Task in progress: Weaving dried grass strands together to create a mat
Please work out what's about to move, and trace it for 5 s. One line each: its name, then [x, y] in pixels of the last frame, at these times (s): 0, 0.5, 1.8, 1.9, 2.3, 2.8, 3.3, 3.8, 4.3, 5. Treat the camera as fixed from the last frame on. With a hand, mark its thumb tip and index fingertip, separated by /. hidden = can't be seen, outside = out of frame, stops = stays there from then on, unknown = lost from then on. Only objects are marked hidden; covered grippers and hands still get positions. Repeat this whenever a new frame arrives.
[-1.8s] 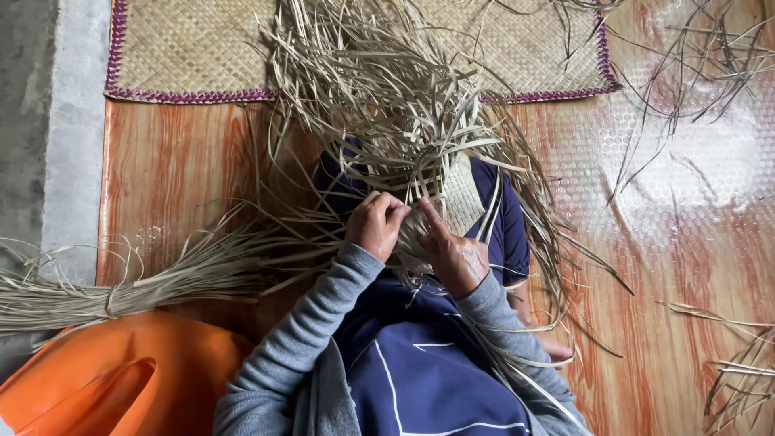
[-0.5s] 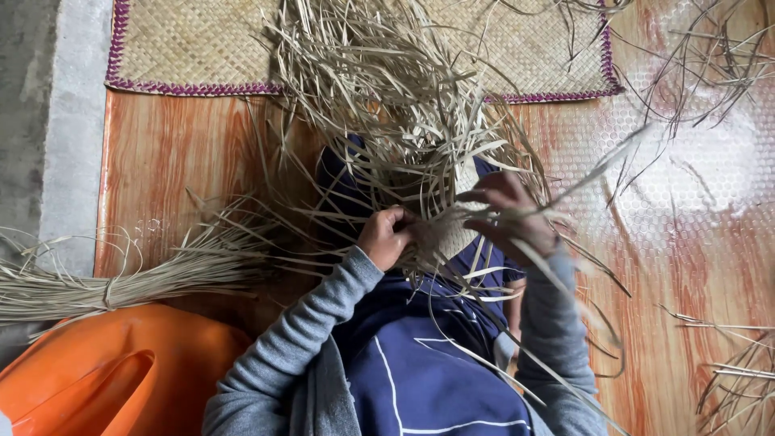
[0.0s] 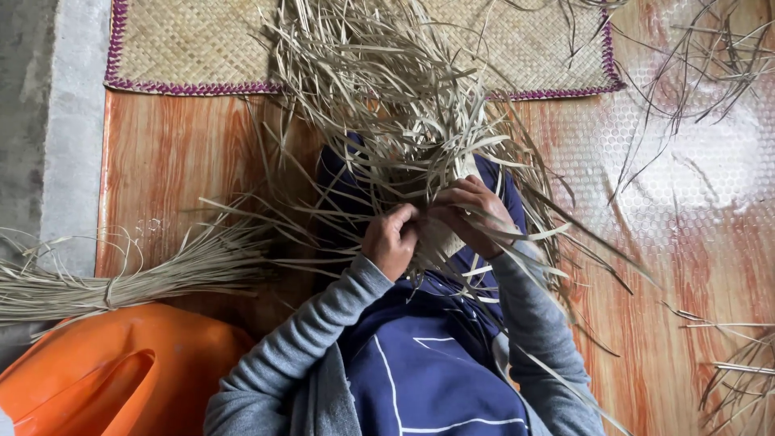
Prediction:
left hand: [415, 225]/[424, 224] [421, 217]/[426, 217] [424, 207]/[429, 203] [426, 209]/[429, 205] [423, 209]/[429, 202] [424, 209]/[432, 207] [424, 207]/[429, 205] [436, 208]/[441, 205] [433, 201]/[431, 207] [447, 202]/[447, 196]
right hand: [430, 210]/[433, 207] [438, 234]/[437, 231] [499, 238]/[508, 209] [458, 240]/[461, 201] [444, 229]/[431, 214] [449, 212]/[441, 205] [449, 200]/[447, 199] [448, 198]/[447, 192] [452, 217]/[451, 216] [457, 202]/[460, 195]

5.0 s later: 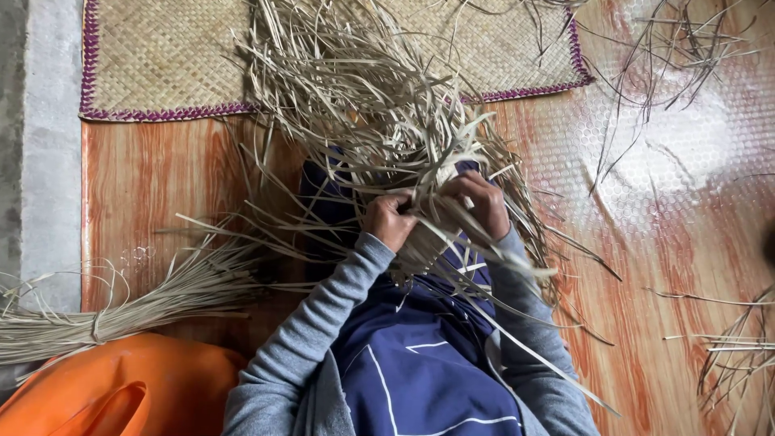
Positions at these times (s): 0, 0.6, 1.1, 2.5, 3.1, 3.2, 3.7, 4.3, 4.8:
left hand: [428, 206]/[428, 200] [422, 213]/[426, 206] [423, 201]/[425, 194] [422, 187]/[417, 187] [316, 114]/[326, 149] [366, 166]/[363, 189] [420, 182]/[404, 209] [418, 179]/[401, 214] [430, 211]/[416, 220]
right hand: [437, 206]/[440, 199] [444, 189]/[444, 184] [451, 207]/[453, 196] [416, 248]/[419, 239] [421, 245]/[422, 238] [416, 249]/[421, 240] [478, 284]/[477, 272] [490, 243]/[502, 230] [410, 261]/[434, 218]

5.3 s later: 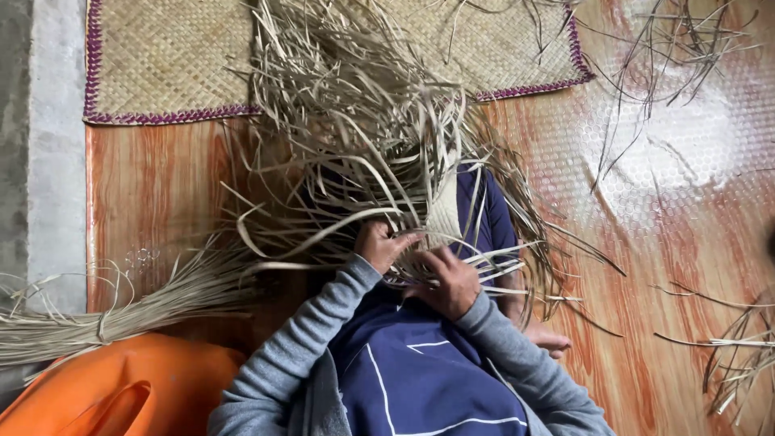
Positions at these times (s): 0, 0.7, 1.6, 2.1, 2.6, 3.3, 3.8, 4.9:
partly woven grass mat with loose strands: [424, 218] [425, 215] [422, 213] [422, 217] [422, 218] [427, 205] [411, 203] [413, 211]
left hand: [415, 236]/[407, 237] [425, 234]/[416, 240] [420, 209]/[410, 230] [407, 229]/[397, 233] [217, 266]/[216, 241] [474, 207]/[457, 180] [346, 64]/[321, 79] [417, 182]/[404, 188]
right hand: [408, 292]/[416, 249] [418, 247]/[424, 243] [402, 260]/[451, 218] [408, 256]/[413, 224] [413, 255]/[404, 228] [410, 266]/[406, 249] [405, 268]/[396, 237] [392, 277]/[384, 245]

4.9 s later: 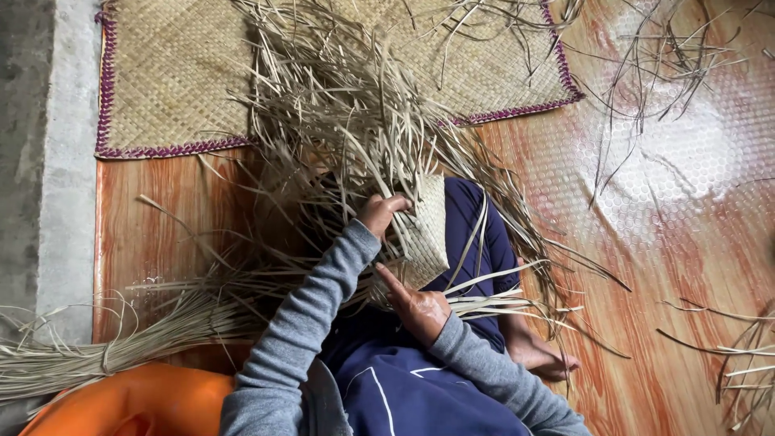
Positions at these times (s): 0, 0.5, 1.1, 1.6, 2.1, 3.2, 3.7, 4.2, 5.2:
left hand: [413, 205]/[401, 211] [415, 224]/[412, 218] [420, 226]/[420, 225] [424, 222]/[422, 229] [420, 200]/[399, 208] [387, 266]/[384, 268] [393, 262]/[390, 265] [393, 255]/[386, 260] [390, 273]/[396, 272]
right hand: [391, 300]/[382, 268] [415, 311]/[397, 291] [441, 218]/[445, 222] [426, 194]/[431, 158] [419, 242]/[431, 209] [430, 253]/[433, 212] [416, 259]/[420, 250] [674, 294]/[686, 244] [405, 282]/[405, 281]

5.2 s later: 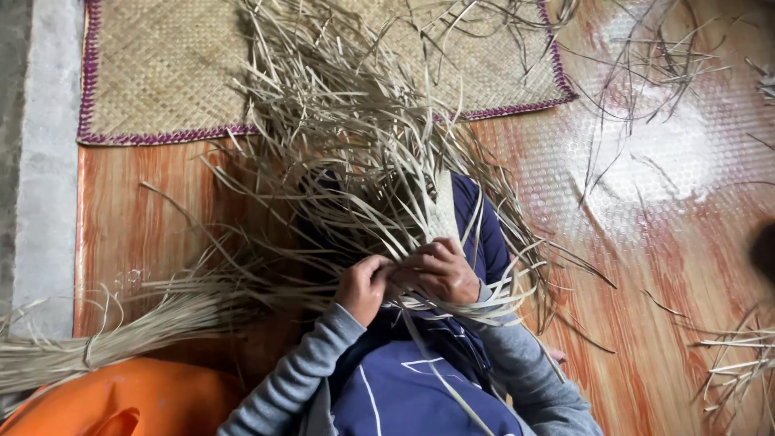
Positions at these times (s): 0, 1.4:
left hand: [389, 267]/[395, 267] [399, 252]/[402, 239]
right hand: [406, 276]/[405, 276] [410, 242]/[412, 242]

